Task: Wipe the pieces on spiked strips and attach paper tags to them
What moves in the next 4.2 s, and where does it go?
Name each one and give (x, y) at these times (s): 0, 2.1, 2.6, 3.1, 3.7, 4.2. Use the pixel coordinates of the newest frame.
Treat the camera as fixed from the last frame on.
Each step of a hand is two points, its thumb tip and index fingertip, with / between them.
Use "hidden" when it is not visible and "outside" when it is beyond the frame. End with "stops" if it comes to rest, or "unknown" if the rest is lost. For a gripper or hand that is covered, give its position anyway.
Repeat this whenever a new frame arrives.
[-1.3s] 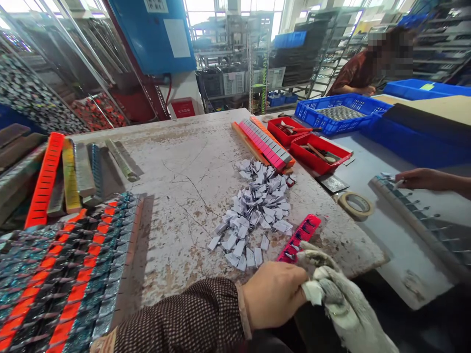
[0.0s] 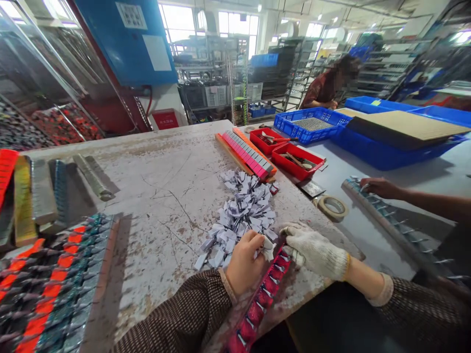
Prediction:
pink spiked strip: (261, 299) (270, 283) (265, 293) (264, 302) (278, 287) (284, 274)
left hand: (258, 258)/(267, 256) (261, 273)/(264, 277) (275, 245)/(276, 235) (278, 229)/(274, 232) (326, 304)/(289, 310) (315, 298)/(294, 307)
right hand: (286, 246)/(286, 248) (305, 240)/(295, 231) (292, 236)/(290, 237) (297, 241)/(293, 233) (317, 293)/(311, 280) (314, 290)/(302, 274)

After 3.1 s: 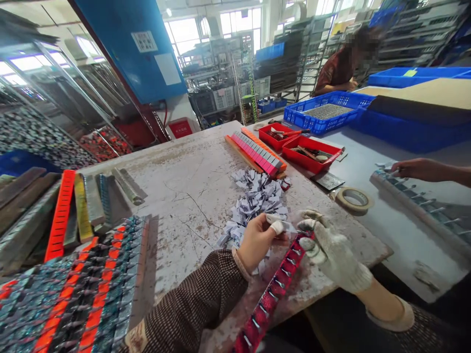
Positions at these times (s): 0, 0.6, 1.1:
pink spiked strip: (274, 292) (285, 278) (291, 267)
left hand: (285, 224)/(282, 227) (331, 294)/(295, 299) (322, 289)/(300, 297)
right hand: (305, 235)/(301, 228) (326, 285)/(321, 273) (322, 282)/(311, 267)

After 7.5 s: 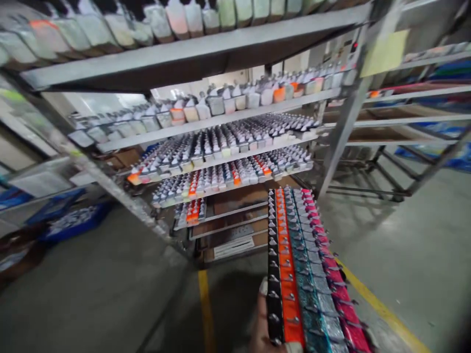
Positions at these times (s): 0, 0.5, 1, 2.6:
pink spiked strip: hidden (243, 232) (230, 213) hidden
bunch of black, orange, teal and grey spiked strips: hidden (228, 237) (215, 217) hidden

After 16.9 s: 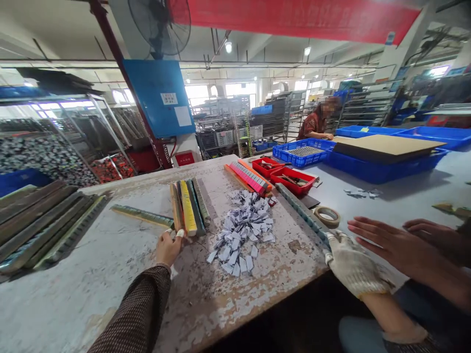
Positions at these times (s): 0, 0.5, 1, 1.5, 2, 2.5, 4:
teal slotted strip: (142, 216) (143, 218) (154, 206) (152, 206) (164, 238) (202, 347) (257, 264)
grey-green slotted strip: (303, 215) (297, 205) (297, 205) hidden hidden hidden hidden
left hand: (181, 231)/(175, 230) (184, 223)/(174, 221) (175, 216)/(170, 215) (154, 220)/(149, 220) unknown
right hand: (362, 261)/(351, 234) (262, 277)/(248, 253) (256, 271)/(239, 246) (264, 267)/(250, 244) (270, 279)/(258, 254) (257, 299)/(250, 273) (250, 228)/(251, 222)

